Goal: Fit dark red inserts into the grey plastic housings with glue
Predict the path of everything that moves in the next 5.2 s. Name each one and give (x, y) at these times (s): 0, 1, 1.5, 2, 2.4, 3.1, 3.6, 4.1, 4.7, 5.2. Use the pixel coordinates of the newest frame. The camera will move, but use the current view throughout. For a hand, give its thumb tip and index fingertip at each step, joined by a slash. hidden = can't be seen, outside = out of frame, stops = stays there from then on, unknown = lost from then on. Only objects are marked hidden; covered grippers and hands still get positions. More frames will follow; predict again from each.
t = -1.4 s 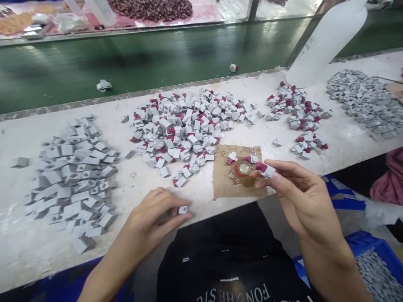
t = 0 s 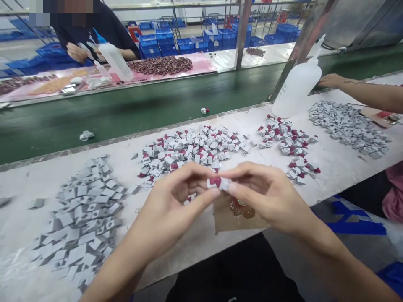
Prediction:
grey piece with dark red insert: (220, 182) (172, 119) stops
grey plastic housing: (210, 183) (168, 121) stops
grey piece with dark red insert: (205, 111) (238, 169) (260, 208) (248, 200) (251, 200) (258, 205) (202, 146) (208, 109) (164, 128) (164, 128)
grey plastic housing: hidden hidden (132, 199) (169, 228) (210, 219) (250, 203) hidden hidden (160, 130) (160, 130)
grey piece with dark red insert: hidden (238, 107) (238, 107) (238, 107) (238, 107) (238, 107) (238, 107) (215, 99) (231, 167) (243, 188)
left hand: (224, 186)/(221, 180) (144, 152)/(148, 145) (139, 200)/(131, 204) (172, 237)/(166, 226) (213, 221)/(210, 217) (253, 204)/(255, 200) (203, 149)/(200, 146) (213, 106)/(207, 105) (232, 168)/(236, 170) (127, 227)/(127, 215)

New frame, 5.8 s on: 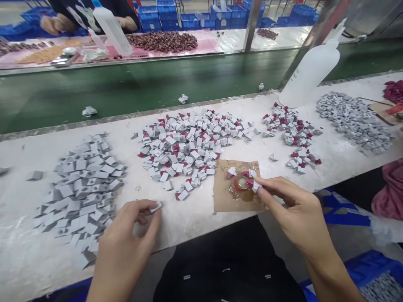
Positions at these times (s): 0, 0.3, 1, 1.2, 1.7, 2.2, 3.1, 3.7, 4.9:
grey piece with dark red insert: (254, 185) (252, 183) (262, 186) (258, 188) (209, 113) (213, 92) (178, 92) stops
grey plastic housing: (156, 206) (156, 209) (254, 186) (253, 185) hidden hidden (174, 94) stops
grey piece with dark red insert: (261, 86) (261, 86) (261, 86) (261, 86) (261, 86) (228, 83) (257, 195) (254, 181) (256, 176)
grey plastic housing: hidden hidden hidden hidden hidden hidden hidden (176, 194) (246, 175)
left hand: (156, 211)/(154, 208) (158, 211)/(156, 204) (253, 187)/(250, 181) (251, 188)/(251, 184) (211, 120)/(209, 119) (218, 90)/(212, 91) (134, 190)/(141, 183) (177, 194)/(175, 191) (250, 179)/(252, 177)
right hand: (257, 187)/(251, 180) (254, 185)/(246, 181) (258, 186)/(254, 178) (252, 188)/(248, 180) (241, 111)/(233, 98) (220, 88)/(225, 85) (261, 199)/(257, 188) (258, 184)/(253, 177) (253, 181)/(250, 171)

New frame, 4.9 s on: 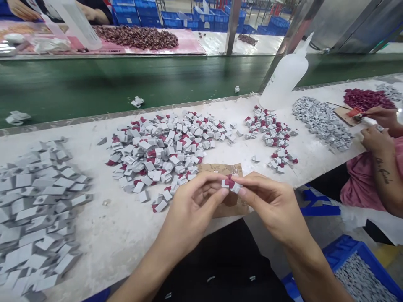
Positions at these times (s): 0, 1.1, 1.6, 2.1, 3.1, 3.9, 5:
grey piece with dark red insert: (234, 185) (200, 94) (162, 100) stops
grey plastic housing: (225, 184) hidden (157, 102) stops
grey piece with dark red insert: (237, 89) (217, 90) (226, 122) (246, 190) (236, 190) (230, 200) hidden
grey plastic housing: hidden hidden (37, 278) (84, 264) (167, 228) (220, 198) hidden
grey piece with dark red insert: hidden hidden hidden hidden (247, 96) (247, 96) (211, 89)
left hand: (231, 187)/(233, 184) (200, 93)/(197, 85) (45, 275)/(38, 268) (86, 271)/(90, 258) (174, 230)/(175, 221) (228, 198)/(232, 194) (199, 86)/(201, 88)
right hand: (234, 188)/(230, 178) (218, 93)/(215, 90) unknown

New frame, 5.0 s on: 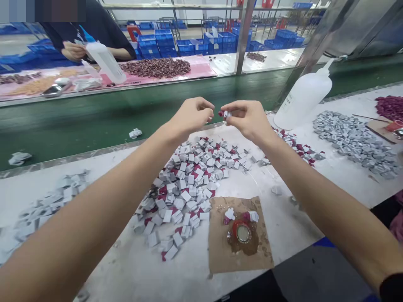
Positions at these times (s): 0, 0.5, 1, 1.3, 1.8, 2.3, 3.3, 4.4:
grey piece with dark red insert: (225, 114) outside (278, 267) (261, 248) (258, 246) (268, 253) (270, 218) (200, 112)
grey plastic housing: hidden hidden outside outside (200, 287) (246, 243) (255, 209) (196, 113)
grey piece with dark red insert: hidden hidden hidden hidden hidden (285, 122) (285, 122) (233, 130)
left hand: (212, 113)/(214, 114) outside/(217, 298) outside outside/(112, 301) (199, 289)/(202, 277) (253, 247)/(251, 236) (255, 213)/(268, 210) (203, 133)/(202, 128)
right hand: (227, 120)/(219, 112) outside/(240, 292) (279, 268)/(275, 256) (266, 250)/(259, 238) (261, 245)/(254, 239) (268, 251)/(263, 235) (267, 222)/(266, 210) (223, 141)/(222, 131)

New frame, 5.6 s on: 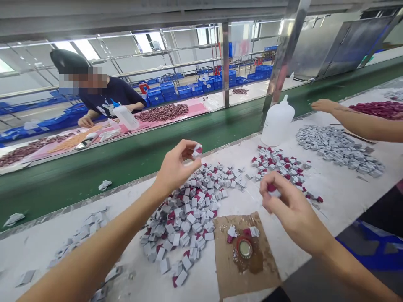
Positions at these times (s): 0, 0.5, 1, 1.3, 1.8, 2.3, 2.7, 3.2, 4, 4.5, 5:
grey piece with dark red insert: (198, 150) (242, 201) (269, 239) (256, 223) (271, 283) (268, 292) (270, 297) outside (259, 284) (256, 287) (271, 299)
grey plastic housing: (195, 154) (233, 210) (260, 250) (244, 213) (259, 290) (256, 288) (254, 293) (250, 301) (240, 280) (243, 282) (256, 295)
grey piece with dark red insert: (273, 190) (276, 210) (306, 252) (294, 263) outside outside outside outside outside (278, 297) hidden
left hand: (200, 158)/(201, 150) (235, 215)/(249, 197) (263, 257)/(291, 239) (273, 239)/(251, 225) outside/(273, 262) (276, 294)/(264, 274) (267, 297)/(265, 284) outside/(261, 301) (254, 284)/(247, 273) (264, 296)/(252, 276) outside/(265, 298)
right hand: (257, 196)/(259, 197) (244, 210)/(244, 196) (266, 242)/(285, 240) (254, 269)/(263, 223) (273, 266)/(269, 278) (278, 301)/(269, 296) (279, 301)/(266, 297) outside (268, 282)/(262, 282) (263, 285)/(256, 289) (281, 296)/(277, 297)

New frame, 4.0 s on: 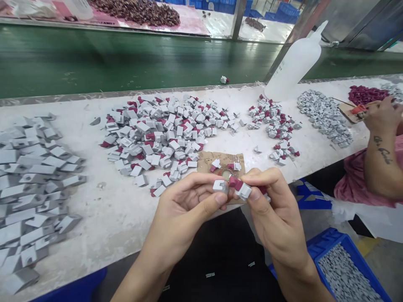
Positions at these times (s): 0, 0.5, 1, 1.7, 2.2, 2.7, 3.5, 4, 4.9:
grey piece with dark red insert: (240, 187) (234, 191) (253, 194) (263, 190) (257, 184) (248, 186) (206, 149) (114, 80) (87, 77)
grey plastic housing: (220, 186) (223, 188) (239, 191) (235, 181) (236, 181) (234, 180) (195, 147) (109, 83) (82, 80)
grey piece with dark red insert: (266, 197) (260, 193) hidden hidden (274, 187) (275, 193) (270, 150) hidden hidden
grey piece with dark red insert: (224, 80) (224, 80) (224, 80) (224, 80) (224, 80) (224, 80) (224, 80) (126, 74) hidden
grey piece with dark red insert: hidden hidden hidden (222, 75) (222, 75) (222, 75) (222, 75) (222, 75) (214, 65)
left hand: (235, 188)/(227, 183) (240, 197)/(231, 186) (260, 206)/(249, 192) (248, 192)/(241, 182) (246, 187)/(242, 179) (245, 186)/(242, 177) (208, 149)/(208, 145) (114, 68)/(109, 73) (106, 81)/(80, 72)
right hand: (248, 188)/(244, 185) (240, 191)/(235, 191) (259, 195)/(259, 193) (271, 193)/(276, 188) (261, 187)/(263, 179) (251, 189)/(250, 183) (248, 148)/(236, 143) (126, 78)/(133, 73) (212, 78)/(217, 78)

